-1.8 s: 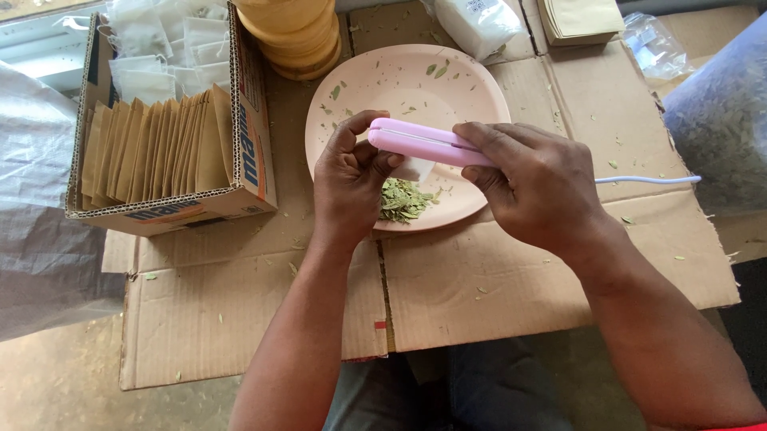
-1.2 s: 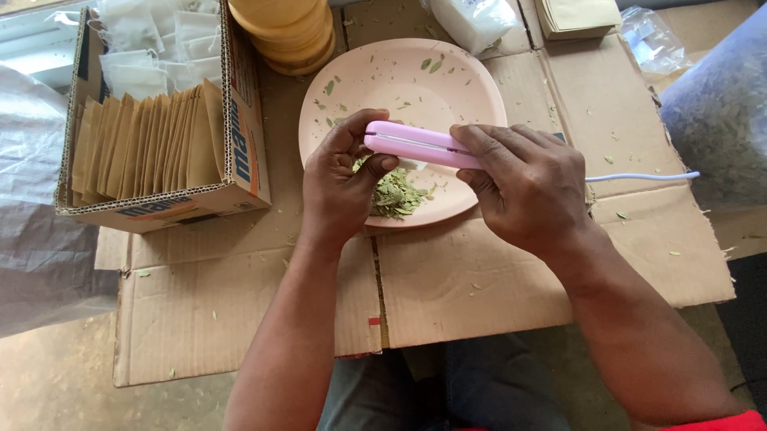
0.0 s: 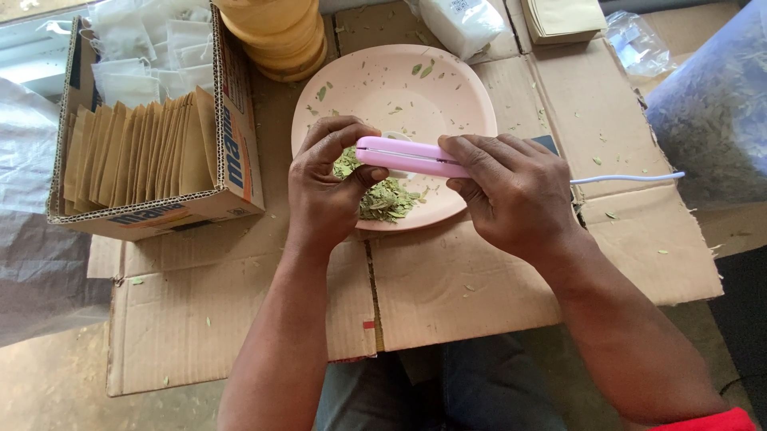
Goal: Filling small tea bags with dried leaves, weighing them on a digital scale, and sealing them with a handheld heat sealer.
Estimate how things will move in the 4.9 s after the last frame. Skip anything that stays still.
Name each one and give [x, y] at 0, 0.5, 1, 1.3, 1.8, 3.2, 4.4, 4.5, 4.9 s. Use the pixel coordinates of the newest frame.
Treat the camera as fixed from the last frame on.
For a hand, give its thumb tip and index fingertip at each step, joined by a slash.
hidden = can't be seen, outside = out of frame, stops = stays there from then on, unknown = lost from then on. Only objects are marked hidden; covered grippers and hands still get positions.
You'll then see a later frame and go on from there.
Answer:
pink handheld heat sealer: [453, 164] [450, 163] [456, 166] [458, 164] [466, 167] [472, 165] [597, 127] stops
white tea bag with string: [397, 171] [396, 171] [401, 174] [402, 175] hidden [388, 148] [384, 131] [384, 133] [381, 137]
left hand: [389, 166]/[378, 135] [390, 168]/[377, 136] [395, 172]/[387, 139] [400, 173]/[390, 141] [412, 175]/[400, 144] [411, 170]/[411, 158] [375, 145]/[372, 140] [377, 143]/[373, 139] [360, 130]/[354, 119]
right hand: [449, 168]/[444, 138] [444, 167]/[443, 138] [428, 177]/[440, 136] [422, 176]/[429, 135] [409, 167]/[422, 142] [419, 171]/[435, 122] [459, 128]/[451, 116] [422, 140]/[414, 131] [396, 142]/[398, 141]

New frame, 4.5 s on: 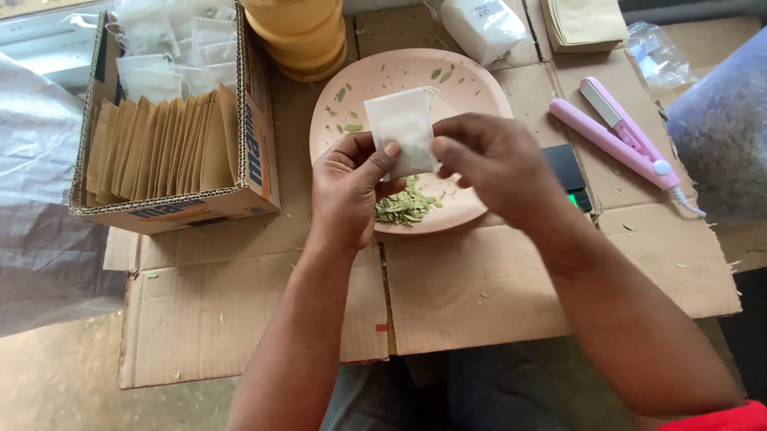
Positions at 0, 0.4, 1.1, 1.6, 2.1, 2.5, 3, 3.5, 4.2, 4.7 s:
white tea bag with string: [401, 133] [399, 137] [304, 108] [349, 222] [358, 224] stops
brown paper envelope: hidden hidden hidden hidden hidden hidden hidden [579, 17] [592, 7] [413, 78]
left hand: [395, 142]/[390, 138] [378, 128]/[372, 118] [304, 100]/[293, 76] [341, 210]/[342, 191] [356, 204]/[361, 192] [341, 191]/[336, 174] [336, 192]/[332, 177] [333, 193]/[329, 178] [333, 187]/[329, 174] [362, 138]/[346, 93]
right hand: [440, 141]/[431, 131] [413, 142]/[414, 141] [435, 140]/[431, 130] [450, 131]/[444, 122] [452, 130]/[447, 121] [466, 119]/[462, 108] [633, 27]/[630, 29] [576, 32]/[614, 39] [623, 22]/[614, 13] [445, 50]/[442, 26]

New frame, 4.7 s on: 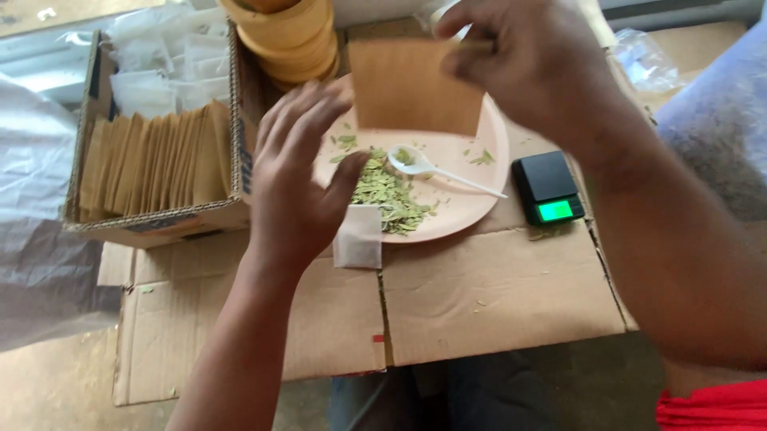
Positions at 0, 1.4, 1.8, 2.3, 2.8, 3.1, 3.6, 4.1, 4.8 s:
brown paper envelope: [416, 86] [375, 129] [373, 133] [375, 125] [378, 113] [380, 121] [378, 108] [378, 113] [379, 155]
left hand: [365, 146]/[349, 101] [372, 129]/[366, 84] [382, 124]/[369, 88] [353, 108]/[362, 101] [363, 138]/[357, 102] [358, 129]/[353, 115] [349, 126]/[349, 110] [357, 139]/[346, 101] [393, 175]/[395, 101]
right hand: [447, 59]/[444, 35] [397, 128]/[423, 114] [390, 134]/[405, 124] [388, 138]/[391, 117] [408, 106]/[412, 108] [406, 123]/[418, 133] [407, 128]/[403, 111] [402, 142]/[397, 126] [400, 140]/[414, 175]

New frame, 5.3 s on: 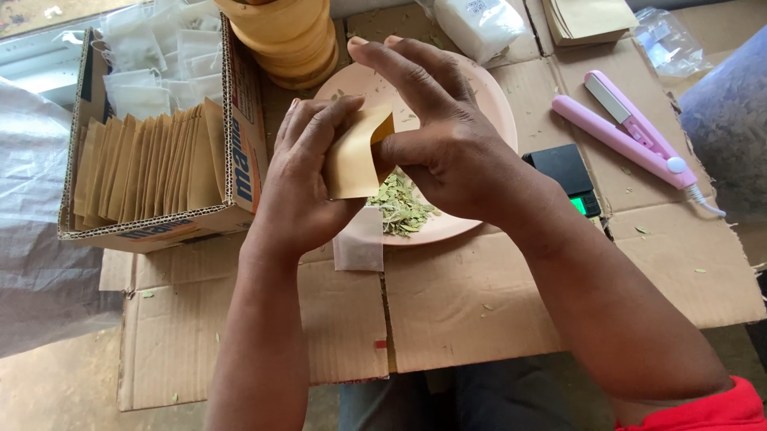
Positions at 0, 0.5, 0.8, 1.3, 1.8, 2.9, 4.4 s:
white tea bag with string: [358, 239] [358, 239] [358, 239] [355, 240] [380, 239] [400, 126] [376, 137]
brown paper envelope: [356, 153] [340, 149] [334, 146] [317, 142] [322, 144] [326, 145] [335, 144]
left hand: [370, 170]/[361, 102] [368, 173]/[347, 111] [353, 173]/[332, 106] [342, 163]/[319, 102] [341, 167]/[319, 103] [349, 158]/[323, 101] [348, 179]/[330, 103]
right hand: [392, 135]/[389, 173] [385, 131]/[366, 143] [430, 88]/[422, 57] [341, 226]/[344, 191] [380, 228]/[385, 223] [424, 92]/[431, 85] [395, 120]/[404, 120]

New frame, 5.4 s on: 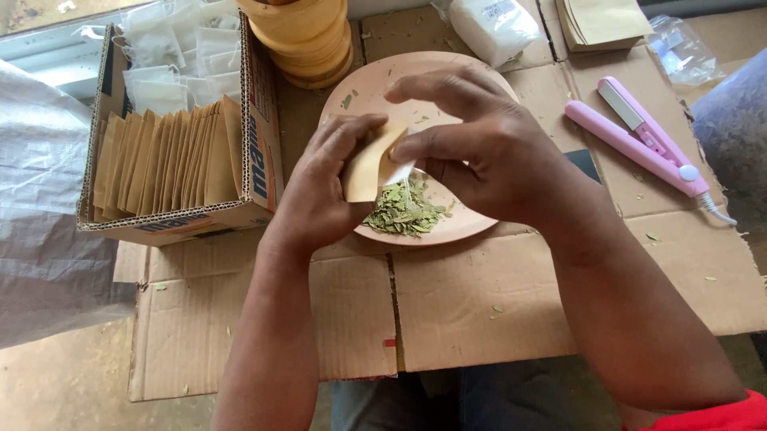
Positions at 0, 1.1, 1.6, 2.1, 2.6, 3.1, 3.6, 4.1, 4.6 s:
white tea bag with string: [393, 168] [412, 154] hidden hidden hidden hidden hidden hidden hidden
brown paper envelope: [368, 162] [361, 107] [368, 137] [357, 143] [330, 139] [338, 137] [348, 141] stops
left hand: [376, 190]/[386, 118] [306, 118]/[278, 74] [321, 109]/[335, 86] [310, 116]/[323, 93] [274, 122]/[297, 105] [281, 119]/[299, 100] [284, 115]/[313, 88] [292, 113]/[312, 80] [292, 116]/[312, 79]
right hand: [407, 149]/[394, 159] [418, 124]/[392, 122] [415, 159]/[396, 143] [410, 166]/[383, 153] [380, 164]/[375, 153] [389, 166]/[364, 157] [406, 191]/[363, 166] [412, 194]/[350, 152] [413, 190]/[355, 153]

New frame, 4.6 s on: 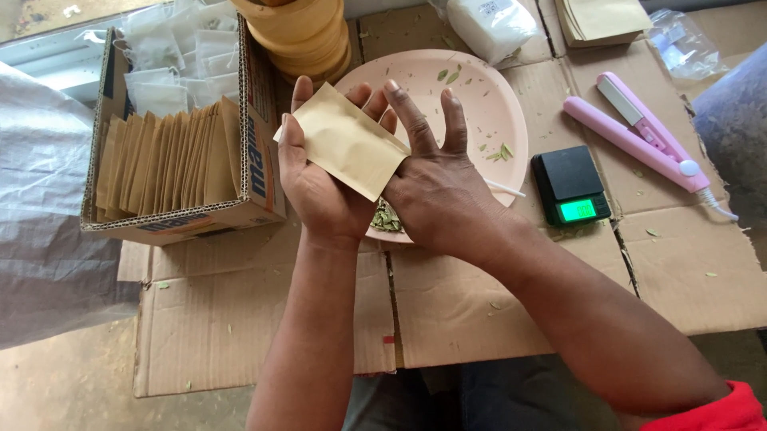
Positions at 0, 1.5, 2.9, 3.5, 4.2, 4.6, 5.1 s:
left hand: [288, 118]/[308, 81] [275, 120]/[310, 87] [267, 127]/[314, 101] [270, 126]/[318, 103] [274, 126]/[322, 102] [278, 128]/[328, 105] [282, 127]/[331, 105]
right hand: [411, 190]/[353, 153] [406, 192]/[349, 162] [360, 169]/[371, 166] [385, 128]/[394, 142] [390, 174]/[354, 156] [392, 161]/[372, 152] [379, 165]/[363, 156]

